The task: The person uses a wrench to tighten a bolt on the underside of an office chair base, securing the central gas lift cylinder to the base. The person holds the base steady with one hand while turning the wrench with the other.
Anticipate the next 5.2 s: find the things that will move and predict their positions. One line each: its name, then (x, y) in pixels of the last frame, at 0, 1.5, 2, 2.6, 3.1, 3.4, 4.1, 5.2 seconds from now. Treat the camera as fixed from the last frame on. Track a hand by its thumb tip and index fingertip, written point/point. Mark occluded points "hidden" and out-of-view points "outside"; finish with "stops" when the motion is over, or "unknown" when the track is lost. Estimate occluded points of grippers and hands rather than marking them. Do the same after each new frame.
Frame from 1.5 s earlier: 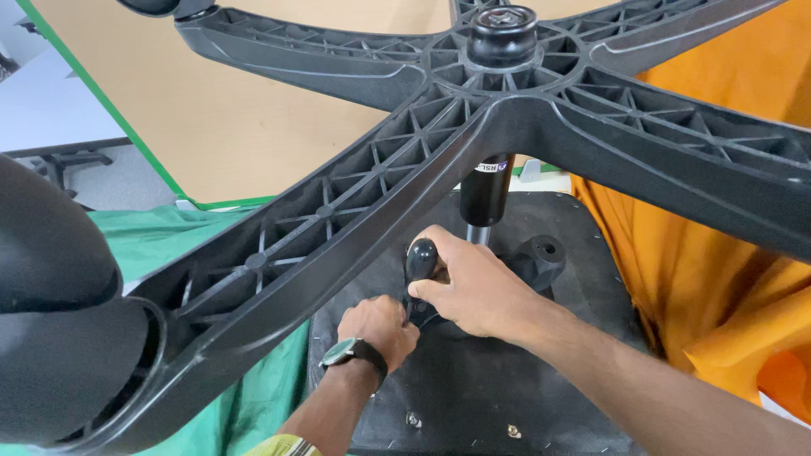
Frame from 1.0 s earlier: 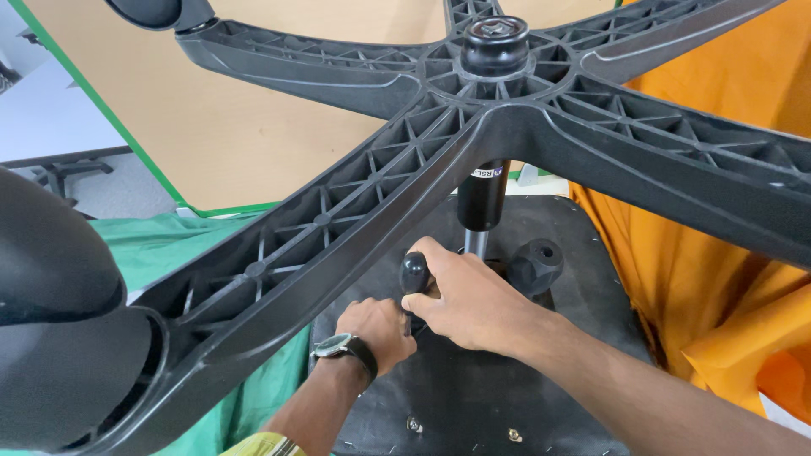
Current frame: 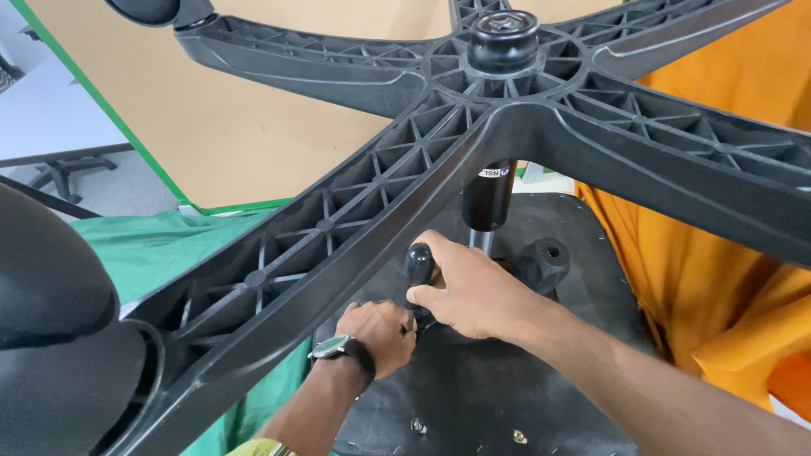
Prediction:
black-handled screwdriver: (418, 274) (418, 298) (422, 291) (421, 294) (423, 289) (423, 287) (424, 291) (415, 276)
left hand: (410, 335)/(409, 339) (419, 335)/(404, 340) (411, 338)/(408, 324) (422, 325)/(415, 330) (420, 333)/(403, 332) (419, 321)/(422, 282) (437, 329)/(398, 316) (425, 316)/(406, 295)
right hand: (411, 293)/(422, 263) (404, 266)/(449, 281) (433, 289)/(429, 264) (414, 272)/(446, 260) (413, 254)/(453, 264) (422, 261)/(442, 248) (414, 262)/(456, 284) (388, 292)/(420, 277)

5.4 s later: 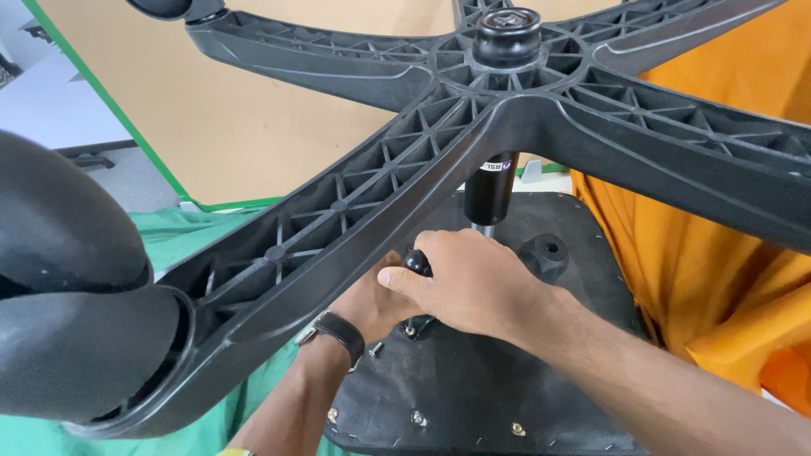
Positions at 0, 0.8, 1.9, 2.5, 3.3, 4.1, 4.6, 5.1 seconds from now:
black-handled screwdriver: (417, 269) (412, 274) (423, 268) (434, 263) (426, 271) (418, 266) (419, 264) (425, 264)
left hand: (442, 304)/(412, 277) (410, 316)/(409, 286) (417, 307)/(414, 295) (442, 297)/(409, 289) (421, 308)/(410, 299) (425, 303)/(419, 292) (424, 307)/(402, 299) (438, 307)/(399, 302)
right hand: (387, 278)/(438, 281) (417, 280)/(397, 239) (436, 273)/(426, 227) (407, 266)/(454, 275) (432, 279)/(424, 237) (418, 276)/(423, 235) (422, 281)/(425, 256) (402, 268)/(439, 243)

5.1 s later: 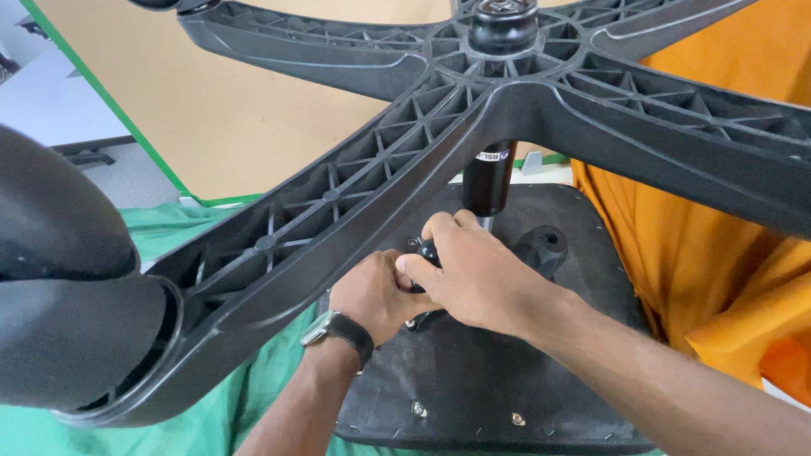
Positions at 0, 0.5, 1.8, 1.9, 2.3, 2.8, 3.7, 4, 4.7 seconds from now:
black-handled screwdriver: (426, 258) (418, 258) (416, 260) (415, 261) (422, 269) (425, 261) (432, 278) (437, 262) (435, 271)
left hand: (439, 302)/(399, 296) (414, 303)/(402, 289) (425, 291)/(398, 279) (427, 292)/(401, 287) (443, 294)/(411, 288) (420, 301)/(423, 280) (441, 301)/(430, 270) (430, 298)/(431, 275) (450, 291)/(419, 278)
right hand: (402, 262)/(439, 237) (420, 266)/(413, 227) (416, 255)/(406, 239) (405, 249)/(408, 235) (417, 243)/(451, 256) (442, 269)/(425, 231) (441, 255)/(467, 241) (448, 269)/(443, 224) (424, 231)/(466, 251)

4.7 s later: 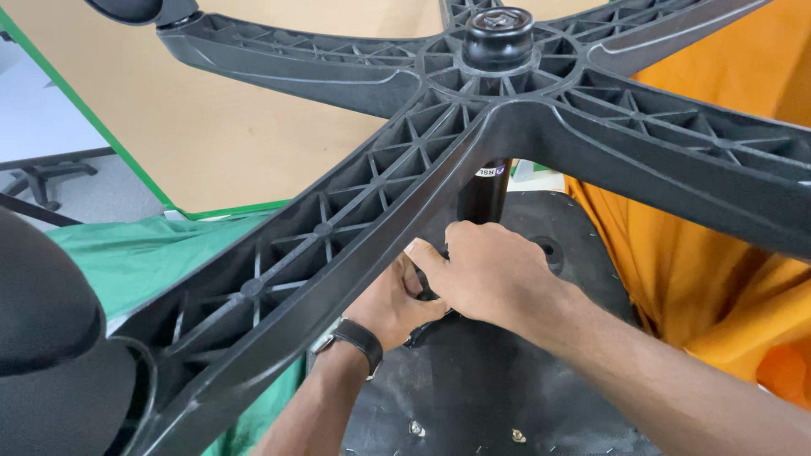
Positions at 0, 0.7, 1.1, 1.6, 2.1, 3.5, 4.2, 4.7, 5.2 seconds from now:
black-handled screwdriver: (428, 286) (428, 259) (428, 268) (428, 268) (423, 286) (427, 287) (421, 292) (421, 284) (423, 282)
left hand: (444, 306)/(411, 293) (423, 308)/(418, 295) (425, 309)/(407, 282) (437, 309)/(406, 293) (406, 344)/(406, 341) (407, 338)/(409, 336) stops
right hand: (416, 247)/(460, 266) (419, 272)/(423, 251) (432, 275)/(440, 253) (414, 274)/(449, 271) (419, 272)/(442, 251) (443, 274)/(434, 264) (407, 265)/(453, 271) (429, 282)/(417, 255) (435, 280)/(433, 264)

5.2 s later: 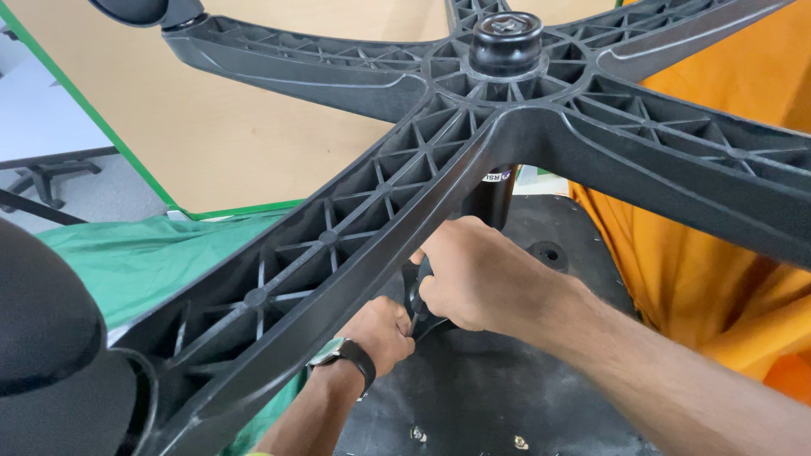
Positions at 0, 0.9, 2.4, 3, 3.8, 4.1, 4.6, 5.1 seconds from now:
black-handled screwdriver: (421, 286) (415, 296) (418, 308) (420, 297) (421, 303) (424, 293) (421, 293) (416, 298)
right hand: (433, 285)/(431, 268) (399, 277)/(419, 274) (408, 279)/(446, 273) (436, 278)/(413, 255) (413, 293)/(444, 274) (430, 295)/(432, 271) (425, 303)/(429, 278) (420, 287)/(446, 279)

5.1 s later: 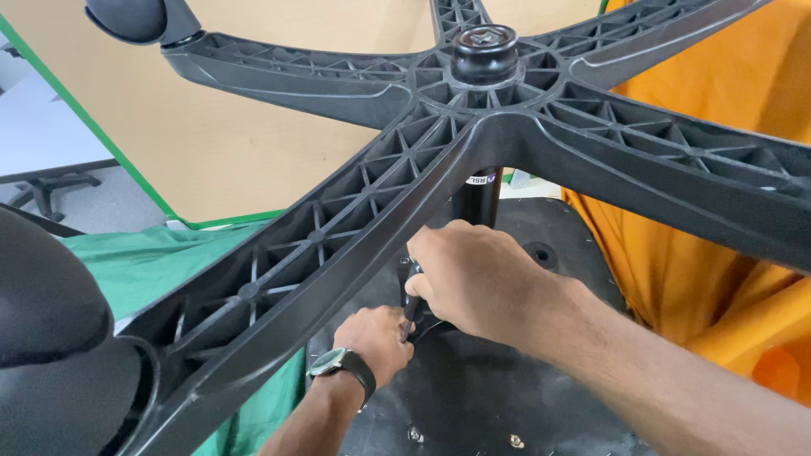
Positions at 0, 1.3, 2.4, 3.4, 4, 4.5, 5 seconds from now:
left hand: (404, 338)/(405, 335) (407, 346)/(413, 330) (398, 344)/(411, 337) (419, 341)/(408, 334) (410, 336)/(417, 331) (411, 349)/(405, 342) (404, 342)/(405, 346)
right hand: (416, 285)/(441, 277) (433, 280)/(443, 276) (430, 310)/(426, 282) (410, 273)/(458, 284) (442, 293)/(435, 274) (408, 280)/(453, 283) (425, 295)/(444, 279)

